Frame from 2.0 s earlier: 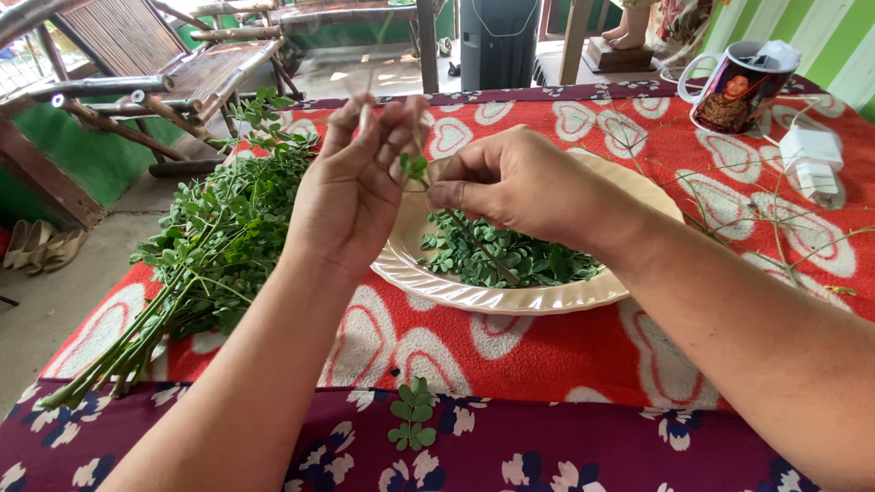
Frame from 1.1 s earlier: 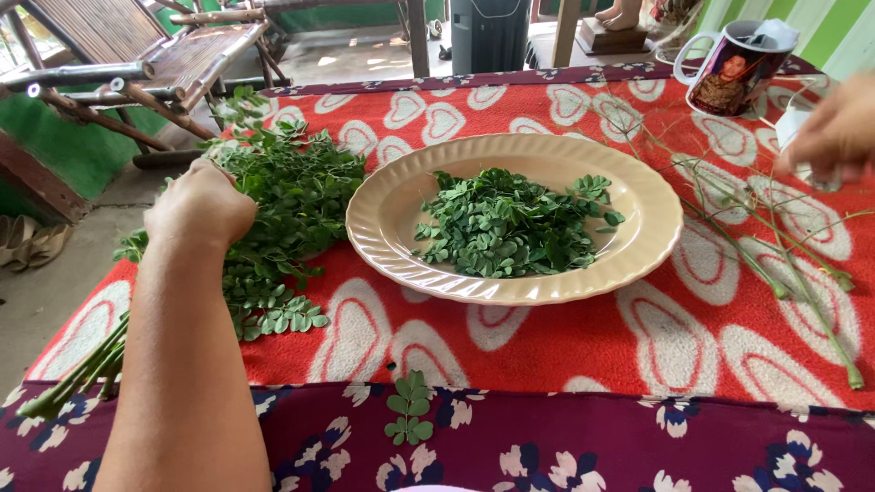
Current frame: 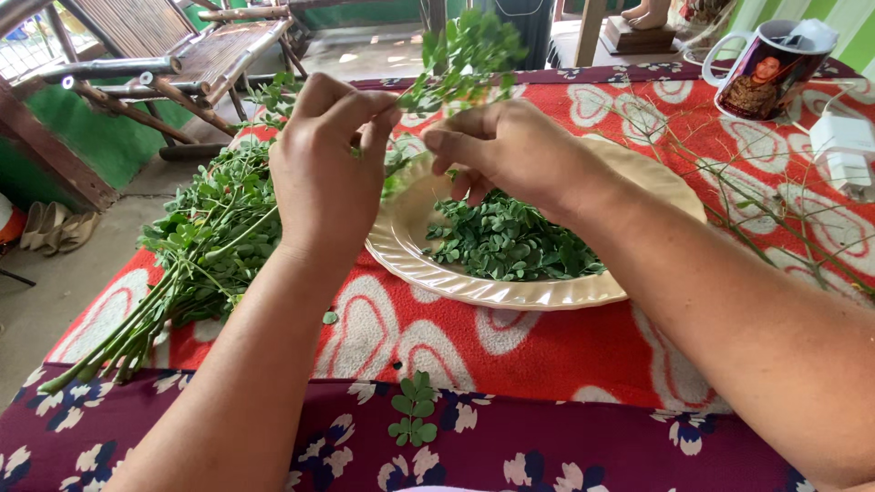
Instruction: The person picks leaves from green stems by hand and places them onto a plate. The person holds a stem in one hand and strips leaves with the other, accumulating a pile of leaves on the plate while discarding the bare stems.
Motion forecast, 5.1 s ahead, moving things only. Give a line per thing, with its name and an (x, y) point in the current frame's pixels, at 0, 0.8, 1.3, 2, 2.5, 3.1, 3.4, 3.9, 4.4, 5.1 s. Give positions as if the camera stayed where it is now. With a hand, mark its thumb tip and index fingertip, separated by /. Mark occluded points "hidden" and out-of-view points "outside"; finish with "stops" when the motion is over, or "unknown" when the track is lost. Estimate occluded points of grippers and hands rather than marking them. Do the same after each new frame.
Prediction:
leafy moringa sprig: (431, 85) (425, 70) (425, 66) (443, 76) (447, 79) (432, 73) (434, 70) (402, 56) (435, 64) (463, 84)
left hand: (391, 113)/(389, 103) (416, 113)/(431, 125) (402, 102)/(416, 143) (420, 143)/(447, 104) (421, 117)/(446, 113) (410, 115)/(412, 143) (413, 118)/(410, 148) (385, 107)/(382, 139) (409, 118)/(402, 149) (430, 127)/(430, 147)
right hand: (432, 136)/(432, 152) (471, 74)/(475, 77) (461, 96)/(467, 103) (443, 131)/(458, 121) (449, 139)/(448, 132) (490, 113)/(497, 104) (497, 121)/(501, 116) (556, 82)/(555, 83) (550, 74)/(550, 77) (486, 92)/(489, 88)

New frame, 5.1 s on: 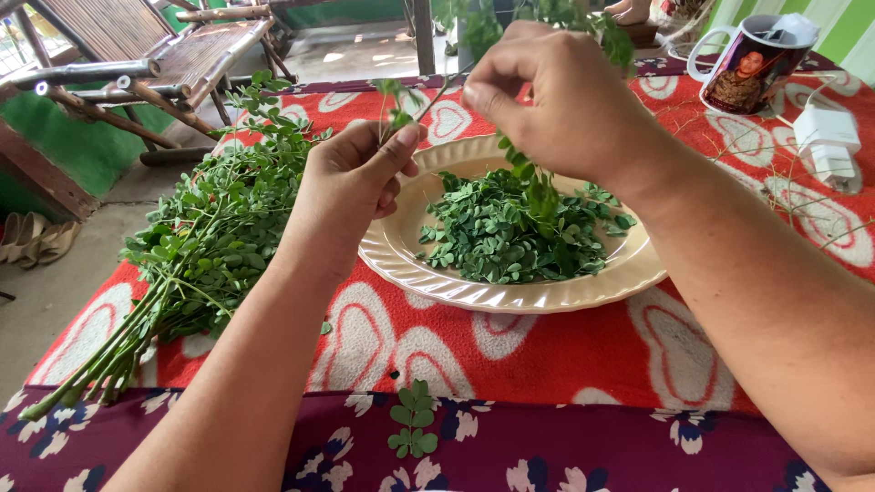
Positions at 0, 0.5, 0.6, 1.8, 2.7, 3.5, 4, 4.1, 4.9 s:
leafy moringa sprig: (444, 87) (434, 98) (435, 98) (437, 112) (379, 70) (427, 96) (424, 105) (424, 106) (410, 109)
left hand: (412, 133)/(413, 153) (410, 130)/(417, 138) (410, 131)/(415, 139) (393, 136)/(393, 147) (346, 114)/(351, 118) (395, 126)/(400, 136) (372, 124)/(375, 142) (369, 121)/(372, 137) (352, 124)/(356, 140)
right hand: (468, 95)/(471, 91) (455, 114)/(450, 110) (457, 116)/(457, 110) (516, 133)/(512, 126) (553, 120)/(532, 112) (498, 78)/(495, 100) (524, 106)/(540, 143) (524, 110)/(540, 146) (530, 114)/(542, 153)

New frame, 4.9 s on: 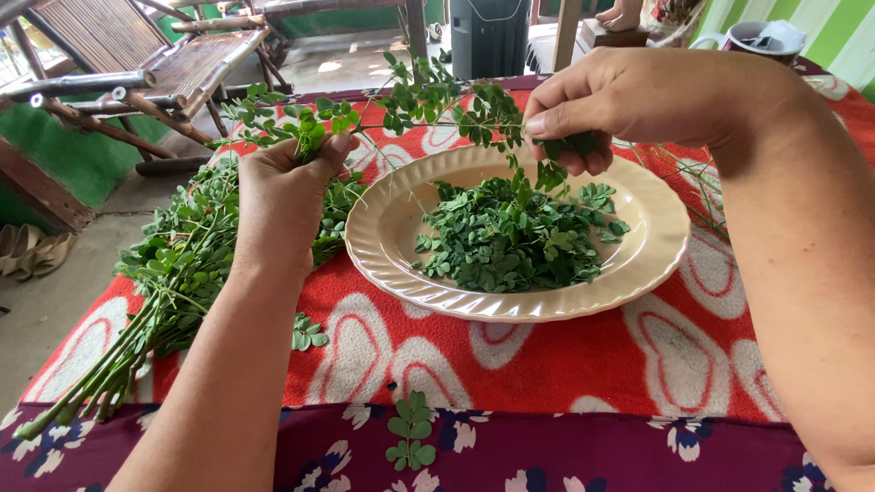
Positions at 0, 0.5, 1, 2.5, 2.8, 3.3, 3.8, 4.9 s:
leafy moringa sprig: (403, 123) (408, 123) (371, 93) (415, 119) (421, 124) (413, 129) (420, 140) (424, 142)
left hand: (346, 137)/(350, 153) (350, 142)/(351, 150) (326, 131)/(327, 146) (376, 150)/(373, 173) (380, 161)/(366, 191) (365, 156)/(360, 180) (374, 165)/(366, 187) (366, 165)/(359, 183)
right hand: (521, 127)/(533, 164) (531, 126)/(550, 161) (614, 74)/(610, 96) (508, 87)/(512, 92) (514, 85)/(515, 93) (522, 104)/(522, 113) (550, 106)/(546, 124) (591, 112)/(589, 118)

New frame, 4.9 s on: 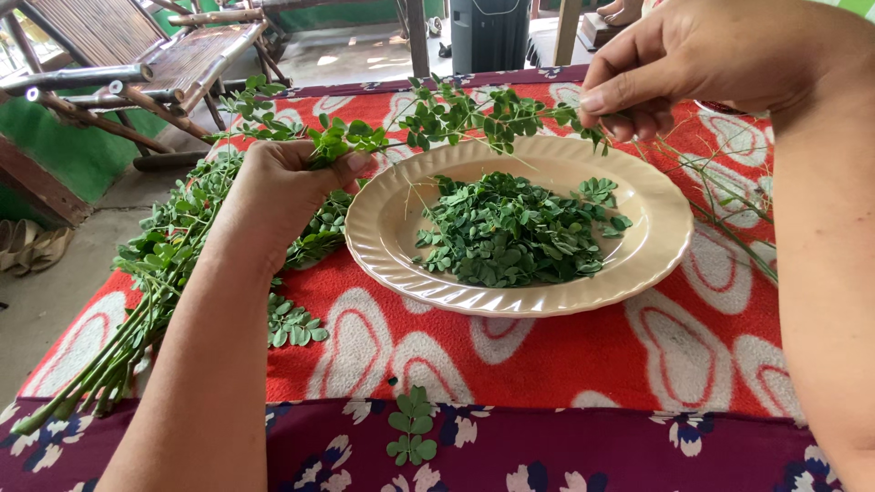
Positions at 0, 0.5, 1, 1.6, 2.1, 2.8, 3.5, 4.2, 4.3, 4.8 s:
leafy moringa sprig: (424, 137) (408, 119) (425, 117) (444, 158) (449, 149) (432, 132) (394, 112) (431, 130) (430, 129) (399, 114)
left hand: (365, 160)/(358, 178) (353, 150)/(343, 172) (371, 154)/(366, 168) (395, 172)/(393, 171) (387, 167)/(386, 170) (375, 158)/(369, 169) (343, 145)/(335, 168) (377, 155)/(363, 175) (377, 155)/(363, 175) (347, 145)/(335, 171)
right hand: (593, 107)/(591, 113) (620, 89)/(613, 100) (545, 63)/(534, 52) (508, 160)/(499, 156) (532, 149)/(528, 143) (558, 109)/(554, 99) (589, 147)/(578, 136) (484, 152)/(480, 133) (486, 152)/(486, 132) (527, 150)/(536, 148)

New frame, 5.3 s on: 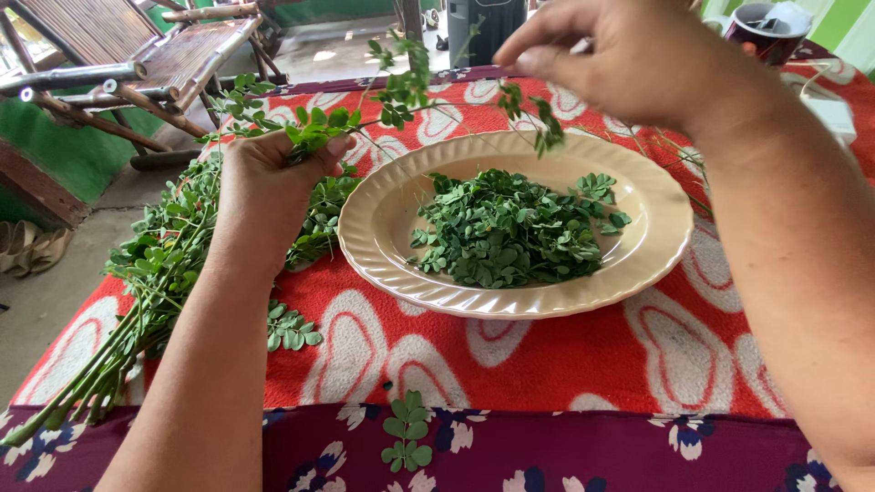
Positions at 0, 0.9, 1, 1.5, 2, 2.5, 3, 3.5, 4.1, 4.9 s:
leafy moringa sprig: (396, 112) (414, 121) (413, 122) (393, 109) (373, 103) (381, 102) (395, 107) (403, 117) (410, 128) (412, 137)
left hand: (344, 145)/(329, 175) (344, 146)/(331, 176) (343, 147)/(337, 159) (336, 141)/(327, 167) (323, 137)/(320, 152) (330, 137)/(321, 166) (336, 143)/(325, 170) (337, 147)/(318, 178) (343, 151)/(337, 172) (345, 160)/(337, 180)
right hand: (520, 68)/(502, 57) (515, 118)/(514, 110) (523, 111)/(521, 100) (560, 72)/(562, 71) (597, 68)/(597, 63) (567, 47)/(563, 48) (520, 97)/(516, 88) (553, 81)/(550, 75) (575, 96)/(566, 89) (591, 97)/(582, 90)

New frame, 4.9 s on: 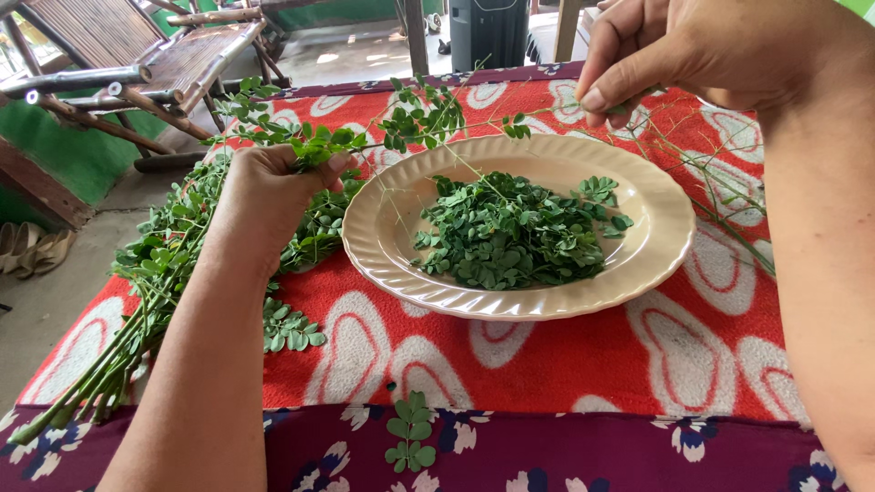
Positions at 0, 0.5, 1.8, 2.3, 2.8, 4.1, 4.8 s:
leafy moringa sprig: (413, 137) (389, 129) (409, 120) (389, 126) (398, 141) (452, 182) (461, 205)
left hand: (346, 160)/(338, 180) (336, 158)/(327, 179) (354, 154)/(346, 175) (340, 158)/(330, 185) (356, 167)/(354, 164) (397, 203)/(410, 185) (406, 222)/(419, 201)
right hand: (591, 96)/(582, 89) (628, 82)/(615, 82) (507, 83)/(506, 106) (558, 66)/(559, 87) (572, 88)/(567, 82) (502, 149)/(496, 135) (527, 169)/(519, 165)

